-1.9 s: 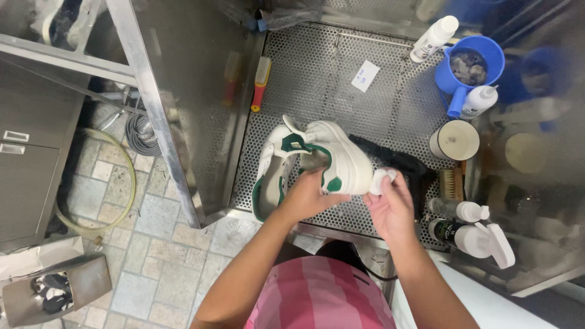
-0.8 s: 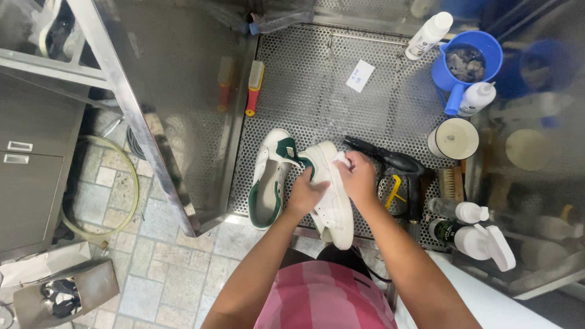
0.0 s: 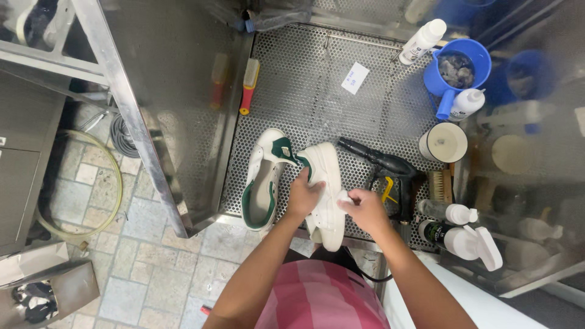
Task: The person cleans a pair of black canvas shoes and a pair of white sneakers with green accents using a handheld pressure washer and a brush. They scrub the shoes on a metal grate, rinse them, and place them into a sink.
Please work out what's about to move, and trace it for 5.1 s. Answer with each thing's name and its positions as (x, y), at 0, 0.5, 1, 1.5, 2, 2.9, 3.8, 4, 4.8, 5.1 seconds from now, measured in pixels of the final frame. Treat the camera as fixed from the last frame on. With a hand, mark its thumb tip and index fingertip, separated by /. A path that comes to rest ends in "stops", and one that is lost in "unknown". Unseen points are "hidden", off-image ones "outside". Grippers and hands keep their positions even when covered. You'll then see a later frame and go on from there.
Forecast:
white sneaker with green accents: (324, 194) (351, 170) (324, 170) (325, 171) (330, 141) (325, 123) (308, 118) (310, 116) (346, 107) (345, 110)
white sneaker with green accents: (265, 179) (265, 179) (265, 179) (255, 155) stops
small white sponge: (345, 196) (421, 151) (428, 116) stops
black pressure washer gun: (388, 164) (388, 164) (396, 168) (394, 204) (402, 252) (420, 267) (397, 265) (402, 262) (384, 270) (382, 269)
left hand: (323, 182)/(310, 167) (342, 184)/(351, 167) (300, 187)/(308, 183) (283, 177)/(282, 158) (339, 165)/(337, 155) (325, 139)/(325, 137) (291, 121)/(289, 138) (295, 120)/(289, 136) (337, 124)/(337, 132) (337, 128)/(343, 132)
right hand: (340, 197)/(345, 194) (416, 156)/(434, 151) (393, 187)/(424, 173) (391, 222)/(385, 216) (386, 274)/(384, 270) (403, 288)/(401, 283) (385, 290)/(385, 296) (387, 285)/(386, 287) (366, 289)/(371, 283) (366, 287)/(371, 283)

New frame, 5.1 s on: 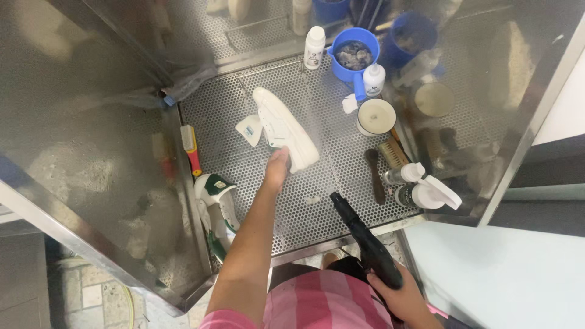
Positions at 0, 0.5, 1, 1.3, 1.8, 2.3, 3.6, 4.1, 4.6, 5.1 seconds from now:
white sneaker with green accents: (283, 130) (284, 130) (284, 128) (284, 128) (284, 128) (285, 131) (284, 149) (284, 150) (286, 161) (295, 164)
black pressure washer gun: (374, 252) (371, 241) (372, 248) (372, 249) (376, 239) (378, 233) (330, 190) (329, 180) (344, 191) (363, 216)
left hand: (284, 148)/(292, 148) (284, 148)/(288, 149) (281, 143)/(289, 144) (279, 142)/(287, 143) (291, 161)/(291, 152) (295, 164)/(287, 148) (290, 167)/(273, 152) (290, 169)/(276, 152) (305, 184)/(294, 181) (287, 151)/(298, 146)
right hand: (369, 276)/(373, 270) (369, 266)/(373, 261) (369, 274)/(372, 268) (368, 274)/(372, 269) (371, 266)/(375, 260) (372, 257)/(372, 252) (325, 208)/(337, 215) (325, 199)/(331, 203) (343, 215)/(348, 216) (361, 239)/(365, 236)

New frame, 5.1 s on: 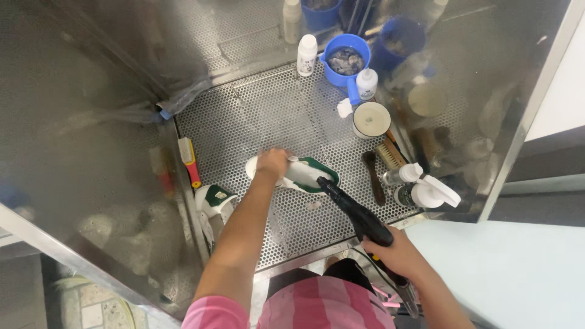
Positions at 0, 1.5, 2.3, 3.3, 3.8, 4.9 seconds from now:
white sneaker with green accents: (294, 173) (252, 152) (271, 166) (257, 172) (247, 174) (253, 163)
black pressure washer gun: (366, 221) (344, 213) (338, 206) (327, 204) (332, 216) (333, 210)
left hand: (286, 160)/(296, 154) (282, 140)/(274, 125) (268, 153)/(245, 136) (263, 167)/(227, 150) (216, 137)/(206, 135) (265, 183)/(251, 159)
right hand: (365, 244)/(369, 241) (346, 235)/(352, 221) (341, 230)/(345, 220) (326, 228)/(335, 228) (334, 237)/(339, 231) (333, 233)/(340, 235)

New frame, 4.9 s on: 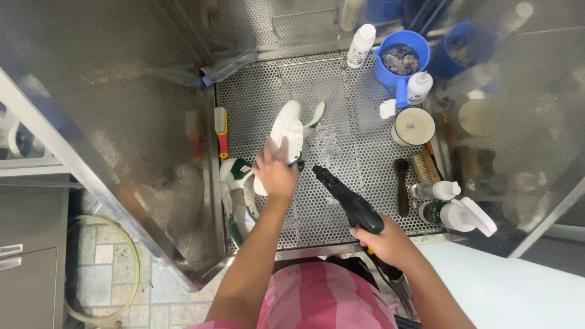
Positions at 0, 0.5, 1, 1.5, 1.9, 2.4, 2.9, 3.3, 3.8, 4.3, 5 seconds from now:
white sneaker with green accents: (284, 144) (282, 143) (285, 142) (284, 144) (285, 141) (286, 91) (292, 74) (317, 100) (317, 152) (321, 154) (315, 150)
black pressure washer gun: (357, 208) (338, 202) (334, 194) (333, 195) (352, 210) (364, 216) (364, 215) (366, 218) (382, 220) (376, 216) (373, 198)
left hand: (292, 167)/(283, 140) (286, 153)/(281, 143) (291, 156)/(287, 145) (291, 157)/(286, 145) (277, 150)/(271, 134) (287, 131)/(268, 104) (278, 122)/(263, 95) (298, 132)/(284, 108) (305, 157)/(297, 149) (314, 148)/(308, 141) (317, 186)/(320, 161)
right hand: (353, 232)/(359, 235) (334, 225)/(342, 230) (329, 216)/(335, 215) (329, 217)/(334, 217) (347, 233)/(354, 230) (356, 239)/(363, 235) (357, 240)/(364, 235) (359, 241)/(365, 235) (375, 246)/(377, 246) (370, 236)/(370, 236) (369, 217)/(374, 220)

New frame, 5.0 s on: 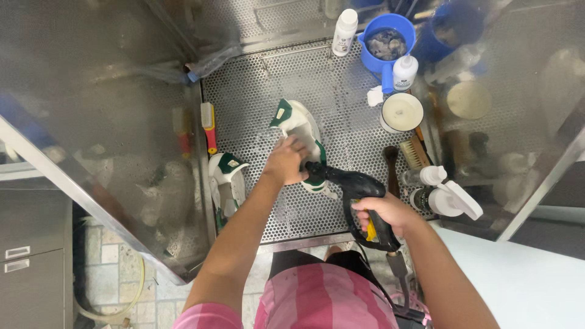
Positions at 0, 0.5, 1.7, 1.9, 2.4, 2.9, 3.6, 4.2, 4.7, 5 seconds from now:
white sneaker with green accents: (302, 141) (302, 143) (289, 120) (284, 106) (289, 100) (294, 80) (296, 127) (289, 126) (305, 137) (294, 153)
black pressure washer gun: (358, 186) (366, 180) (386, 205) (384, 202) (377, 203) (377, 202) (383, 206) (396, 224) (392, 232) (383, 221)
left hand: (306, 176)/(308, 151) (306, 175)/(305, 141) (270, 135)/(275, 133) (260, 121)/(265, 118) (256, 107)/(260, 99) (271, 108)/(270, 98) (276, 127)/(277, 114) (307, 119)/(288, 119) (298, 115)/(298, 109) (344, 152)/(340, 129)
right hand: (355, 205)/(360, 208) (360, 201)/(365, 204) (376, 230)/(377, 225) (374, 226)/(375, 221) (368, 227)/(371, 223) (368, 226)/(372, 221) (374, 229)/(377, 225) (384, 247)/(387, 243) (384, 255)/(387, 251) (374, 245)/(380, 242)

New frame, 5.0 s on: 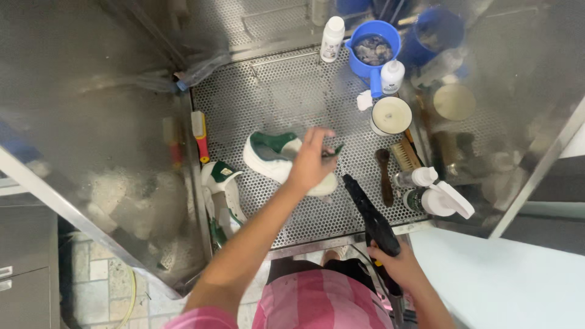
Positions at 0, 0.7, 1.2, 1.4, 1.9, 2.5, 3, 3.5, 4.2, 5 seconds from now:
white sneaker with green accents: (287, 162) (282, 159) (315, 152) (309, 151) (286, 142) (285, 133) (286, 131) (286, 133) (285, 137) (285, 132)
black pressure washer gun: (378, 226) (381, 229) (383, 241) (379, 239) (361, 224) (359, 221) (371, 230) (378, 230) (378, 231) (396, 240)
left hand: (337, 159)/(332, 137) (303, 171)/(312, 161) (320, 183)/(331, 170) (317, 181)/(329, 158) (286, 155)/(292, 141) (280, 131)/(289, 143) (278, 128)/(292, 129) (277, 128)/(294, 130) (269, 126)/(290, 127) (292, 136)/(294, 134)
right hand: (370, 251)/(375, 247) (374, 253)/(378, 249) (377, 262)/(381, 258) (371, 260)/(375, 256) (358, 248)/(363, 243) (352, 245)/(356, 243) (361, 253)/(366, 255) (370, 255)/(374, 254) (371, 257)/(374, 255) (387, 265)/(388, 263)

